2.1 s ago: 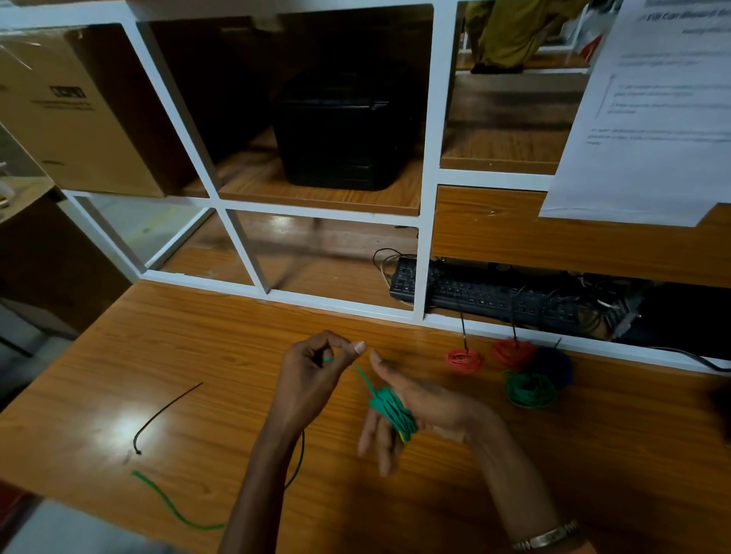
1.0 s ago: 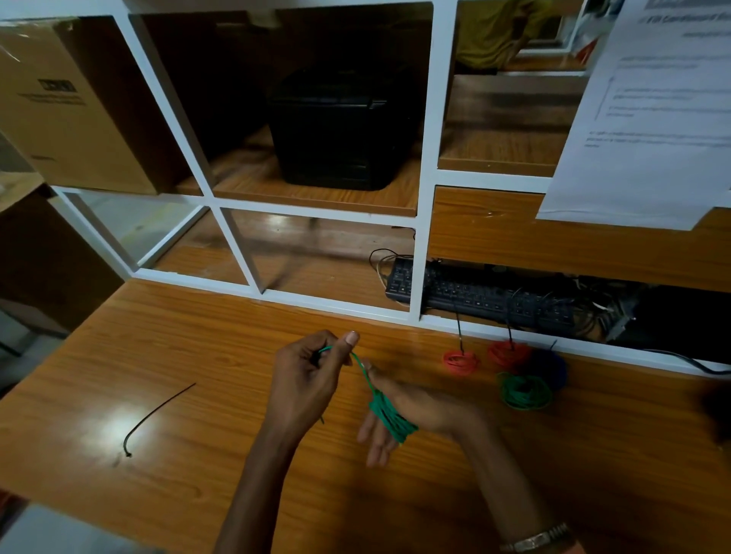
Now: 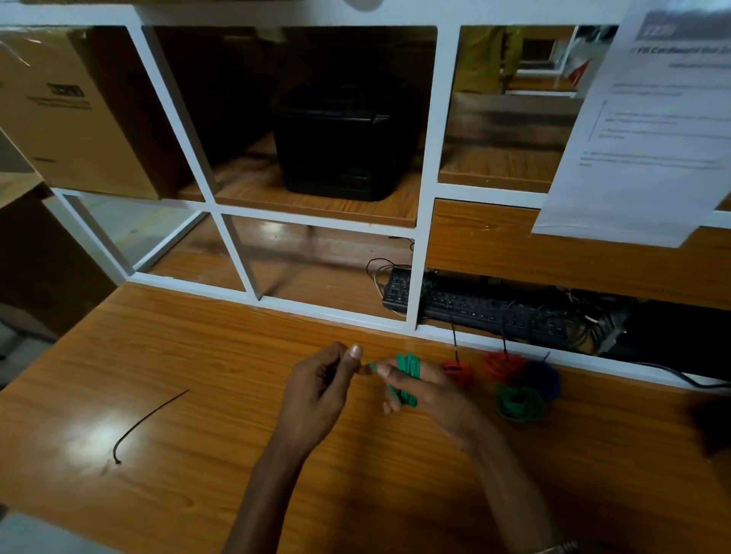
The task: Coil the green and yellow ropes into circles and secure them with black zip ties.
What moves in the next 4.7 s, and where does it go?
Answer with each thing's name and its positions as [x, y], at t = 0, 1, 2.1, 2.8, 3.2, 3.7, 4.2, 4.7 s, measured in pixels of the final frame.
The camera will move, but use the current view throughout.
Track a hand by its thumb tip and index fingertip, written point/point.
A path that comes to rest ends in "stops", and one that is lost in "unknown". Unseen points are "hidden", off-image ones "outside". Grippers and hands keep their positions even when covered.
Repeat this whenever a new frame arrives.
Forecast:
green and yellow rope: [405, 378] [403, 367] [387, 400] [393, 392] [376, 395] [372, 388] [358, 372] [365, 375]
left hand: [359, 349]/[365, 372] [355, 359]/[356, 373] [366, 376]/[377, 356] [375, 373]/[387, 368] [355, 367]/[367, 365] [358, 362]/[368, 362] [337, 359]/[345, 346] [352, 366]/[372, 357]
right hand: [384, 363]/[367, 374] [401, 338]/[358, 358] [367, 359]/[353, 422] [371, 341]/[334, 382] [341, 344]/[332, 385] [344, 334]/[349, 368] [353, 356]/[353, 340] [369, 349]/[359, 330]

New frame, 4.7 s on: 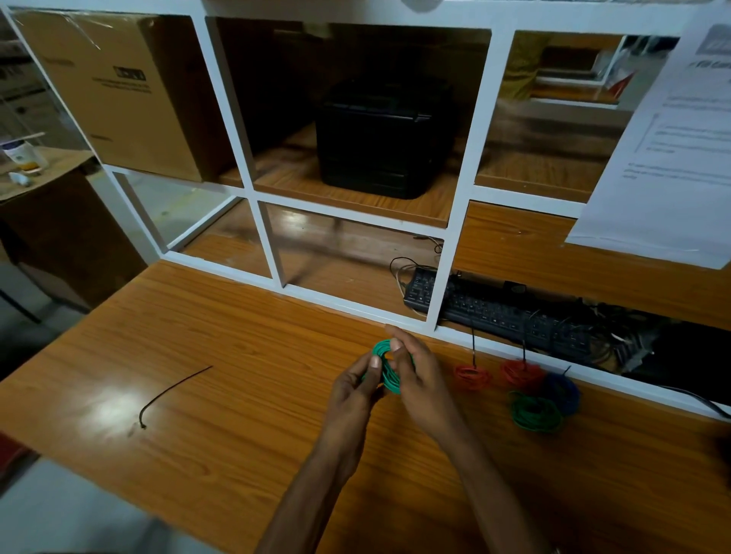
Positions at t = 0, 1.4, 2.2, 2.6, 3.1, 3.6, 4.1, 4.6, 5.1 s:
green and yellow rope: [387, 367] [113, 434] [154, 415] [184, 394] [258, 354] [327, 344] [343, 349] [366, 351] [358, 362]
black zip tie: [168, 390] [115, 381] [161, 378] [193, 368] [269, 357] [338, 354] [375, 350] [363, 323] [353, 331]
left hand: [376, 356]/[396, 350] [95, 425]/[111, 423] [139, 405]/[155, 409] [170, 384]/[183, 388] [244, 340]/[259, 348] [308, 332]/[321, 329] [327, 339]/[330, 321] [351, 346]/[360, 328] [349, 354]/[346, 335]
right hand: [394, 341]/[385, 323] [158, 389]/[163, 383] [232, 388]/[229, 385] [247, 399]/[249, 396] [317, 357]/[306, 353] [367, 360]/[356, 383] [386, 363]/[377, 387] [375, 350]/[358, 369] [367, 360]/[359, 391]

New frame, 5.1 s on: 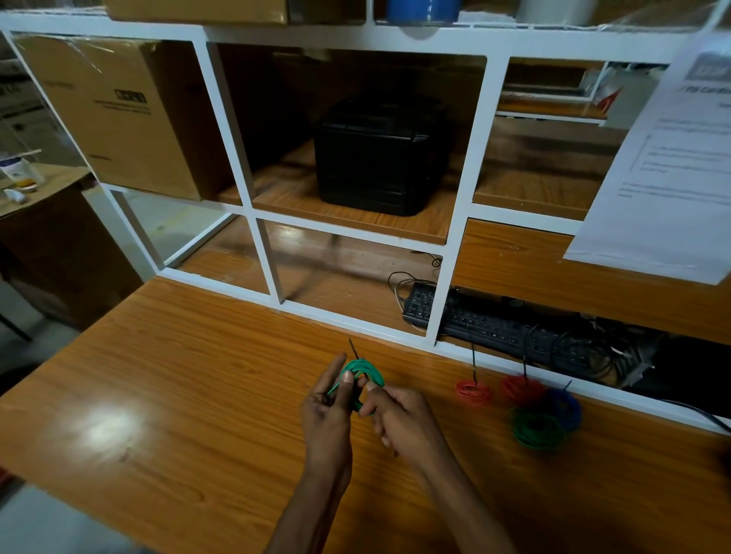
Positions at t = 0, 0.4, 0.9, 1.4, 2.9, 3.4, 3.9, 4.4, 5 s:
green and yellow rope: [359, 383] [348, 394] [358, 395] [388, 408] [392, 415] [393, 434] [385, 421] [391, 421] [412, 426]
black zip tie: [356, 356] [363, 391] [389, 383] [411, 405] [413, 406] [415, 398] [406, 362] [408, 353] [434, 362]
left hand: [350, 374]/[347, 355] [339, 382]/[340, 368] [349, 381]/[350, 365] [378, 393]/[386, 375] [384, 396]/[395, 378] [394, 407]/[407, 397] [381, 397]/[391, 384] [387, 396]/[400, 383] [405, 399]/[416, 390]
right hand: [368, 381]/[360, 413] [376, 397]/[364, 384] [401, 358]/[393, 356] [417, 366]/[403, 383] [406, 380]/[406, 385] [410, 362]/[408, 361] [421, 356]/[421, 339] [406, 373]/[407, 372] [429, 366]/[428, 371]

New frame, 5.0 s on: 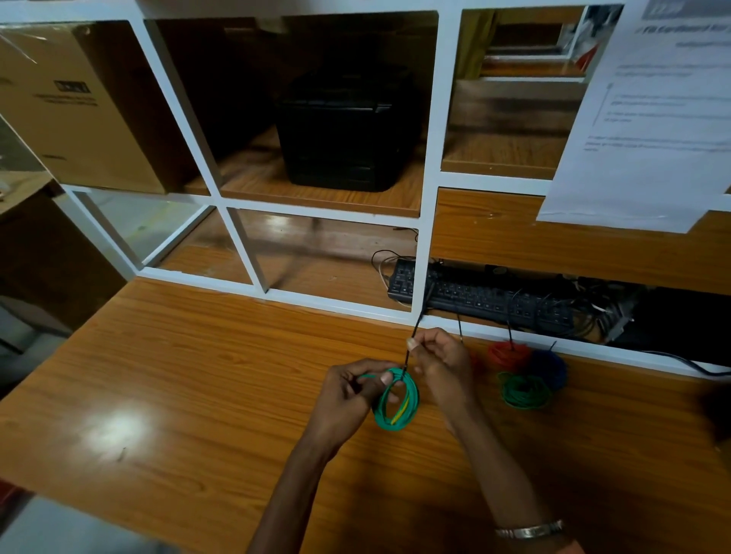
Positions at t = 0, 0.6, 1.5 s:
green and yellow rope: [395, 399] [399, 412] [464, 421]
black zip tie: [413, 335] [419, 348] [437, 381]
left hand: [387, 374]/[397, 364] [395, 388]/[403, 376] [452, 421]/[456, 413]
right hand: [409, 340]/[408, 344] [412, 356]/[411, 358] [469, 420]/[476, 415]

